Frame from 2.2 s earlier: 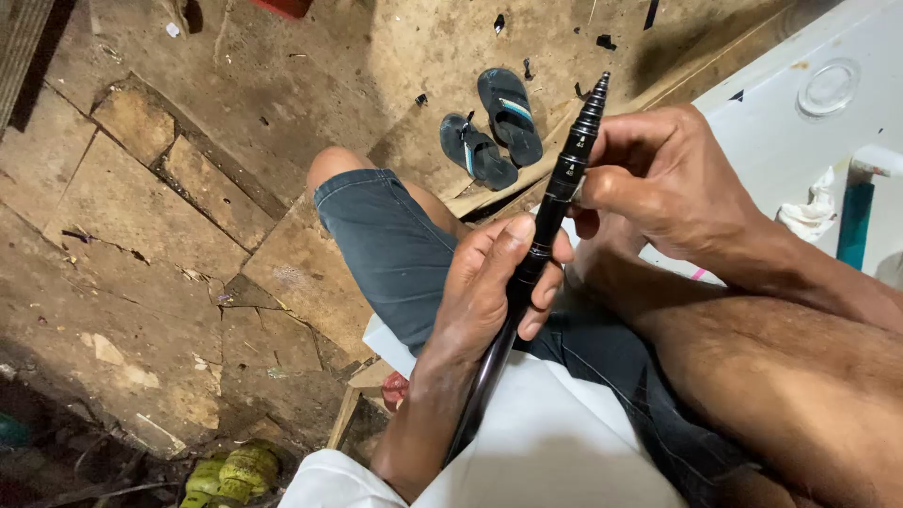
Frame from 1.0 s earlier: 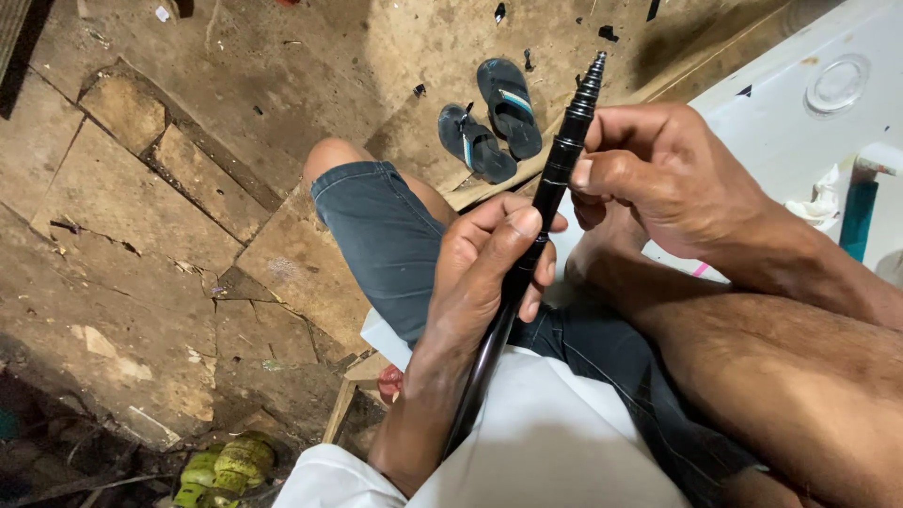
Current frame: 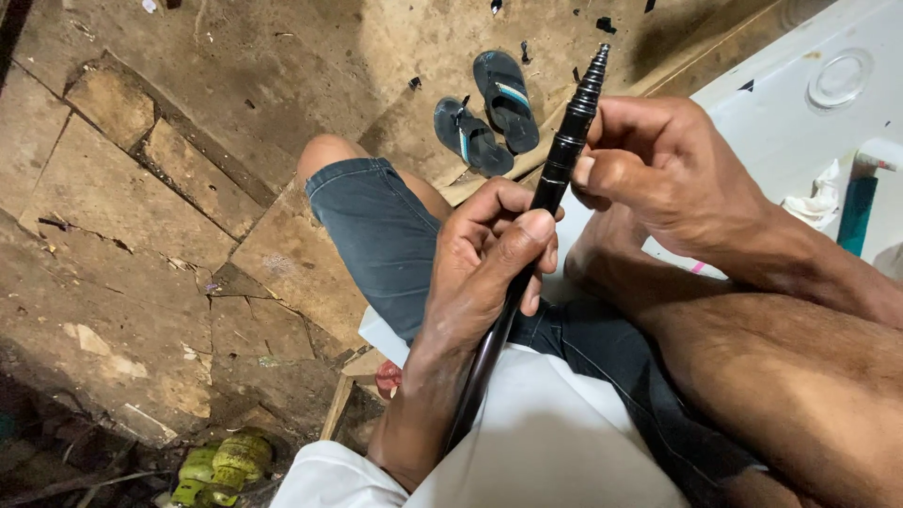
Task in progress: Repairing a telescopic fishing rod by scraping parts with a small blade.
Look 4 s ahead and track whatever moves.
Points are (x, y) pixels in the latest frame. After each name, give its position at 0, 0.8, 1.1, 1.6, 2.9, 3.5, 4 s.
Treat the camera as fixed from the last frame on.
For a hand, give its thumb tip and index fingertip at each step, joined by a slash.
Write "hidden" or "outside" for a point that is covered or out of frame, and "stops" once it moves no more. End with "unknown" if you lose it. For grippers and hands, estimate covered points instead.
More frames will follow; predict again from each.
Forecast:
black telescopic fishing rod: (519, 274) (505, 265) (505, 266) (499, 262) (513, 270) (510, 263) (519, 254)
left hand: (542, 217)/(552, 221) (498, 189)/(548, 225) (530, 203)/(541, 216) (497, 186)/(533, 206) (519, 178)/(560, 169) (511, 177)/(556, 200) (490, 207)/(544, 181)
right hand: (575, 168)/(562, 171) (559, 174)/(554, 174) (563, 179)/(557, 177) (586, 171)/(592, 176) (559, 174)/(529, 101) (576, 180)/(539, 90) (574, 152)/(551, 141)

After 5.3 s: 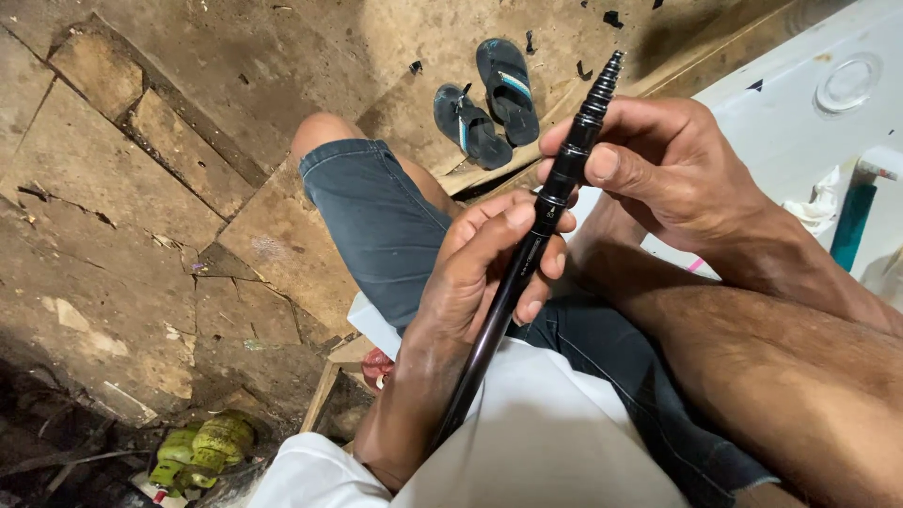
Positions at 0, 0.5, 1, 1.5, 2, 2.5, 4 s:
black telescopic fishing rod: (522, 268) (526, 262) (526, 258) (549, 263) (557, 262) (550, 259) (560, 261)
left hand: (522, 201)/(558, 223) (528, 193)/(574, 219) (524, 185)/(581, 196) (546, 198)/(595, 254) (559, 199)/(604, 245) (554, 202)/(594, 225) (573, 203)/(616, 222)
right hand: (594, 162)/(553, 146) (614, 155)/(565, 140) (630, 153)/(552, 117) (646, 177)/(594, 163) (645, 186)/(600, 173) (650, 164)/(593, 152) (651, 163)/(598, 156)

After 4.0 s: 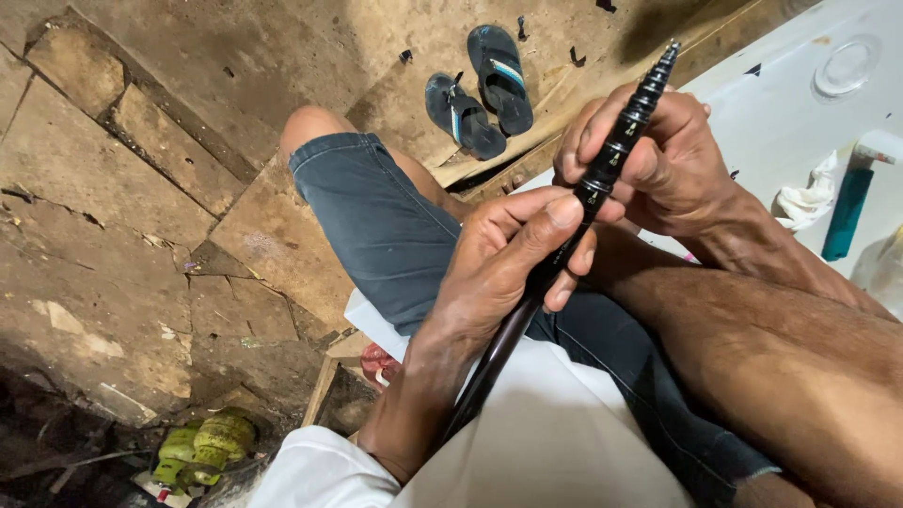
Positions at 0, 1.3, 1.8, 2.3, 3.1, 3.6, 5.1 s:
black telescopic fishing rod: (556, 258) (549, 266) (513, 285) (492, 282) outside (426, 213) (479, 224)
left hand: (567, 200)/(611, 217) (555, 189)/(609, 214) (520, 191)/(545, 189) (482, 170)/(541, 170) unknown
right hand: (645, 157)/(592, 151) (674, 145)/(588, 144) (735, 261)/(714, 265) unknown

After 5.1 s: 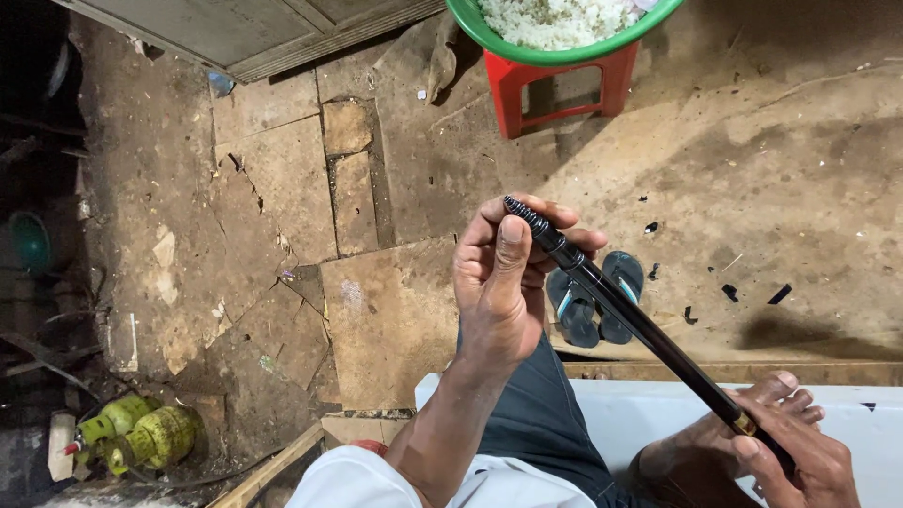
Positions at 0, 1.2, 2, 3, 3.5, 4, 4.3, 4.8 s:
black telescopic fishing rod: (642, 327) (670, 332) (676, 337) (681, 344) stops
left hand: (511, 227)/(538, 213) (569, 242)/(583, 224) (568, 249)/(587, 212) (567, 241)/(582, 224) (578, 241)/(589, 228) (579, 261)/(593, 232) (572, 257)/(586, 234) (579, 260)/(591, 243)
right hand: (742, 437)/(738, 394) (748, 427)/(751, 377) (746, 431)/(753, 378) (751, 438)/(751, 386) stops

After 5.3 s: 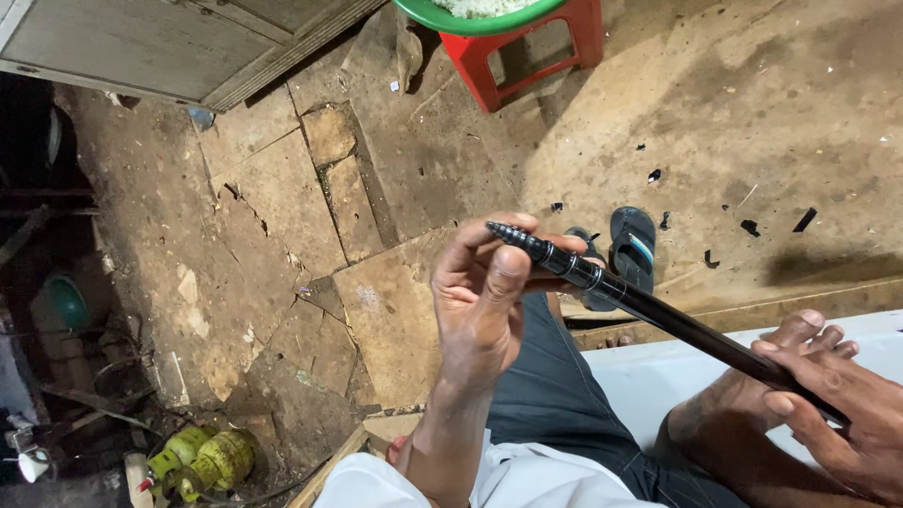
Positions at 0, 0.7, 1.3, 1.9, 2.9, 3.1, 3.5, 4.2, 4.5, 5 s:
black telescopic fishing rod: (666, 317) (675, 321) (564, 172) (563, 346) (679, 444) (677, 435) (648, 402) (666, 409) (660, 406) (656, 405)
left hand: (515, 258)/(532, 227) (532, 264)/(544, 246) (413, 49)/outside (654, 190)/(702, 204) (749, 352)/(758, 378) (740, 340)/(762, 363) (699, 317)/(722, 333) (745, 357)/(724, 324) (739, 343)/(728, 318) (724, 332)/(725, 315)
right hand: (775, 400)/(769, 345) (775, 399)/(769, 346) (669, 355)/(668, 274) outside (852, 362)/(790, 345) (843, 356)/(779, 336) (805, 312)/(749, 293) (815, 296)/(774, 289) (810, 289)/(770, 285) (824, 277)/(763, 276)

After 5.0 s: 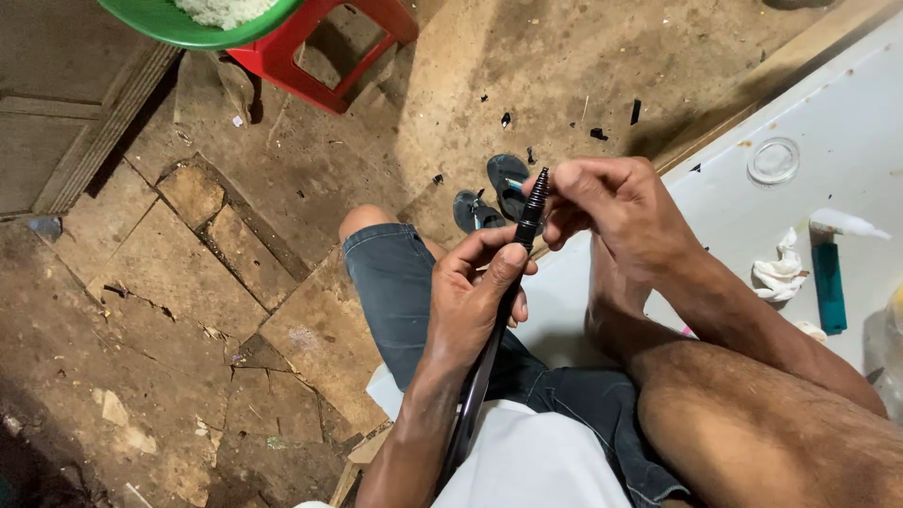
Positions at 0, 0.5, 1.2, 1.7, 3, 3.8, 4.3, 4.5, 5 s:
black telescopic fishing rod: (492, 336) (465, 322) (266, 148) (288, 208) (333, 197) (350, 220) (337, 238) (339, 252) (364, 257)
left hand: (516, 251)/(527, 235) (481, 208)/(509, 210) outside outside (18, 198)/(29, 115) (171, 202)/(221, 175) (5, 228)/(30, 161) outside outside
right hand: (560, 175)/(532, 191) (533, 188)/(507, 190) (468, 227)/(454, 198) (479, 236)/(469, 201) (518, 240)/(506, 193) (519, 285)/(510, 259) (523, 292)/(514, 267) (539, 298)/(523, 271) (549, 312)/(527, 291)

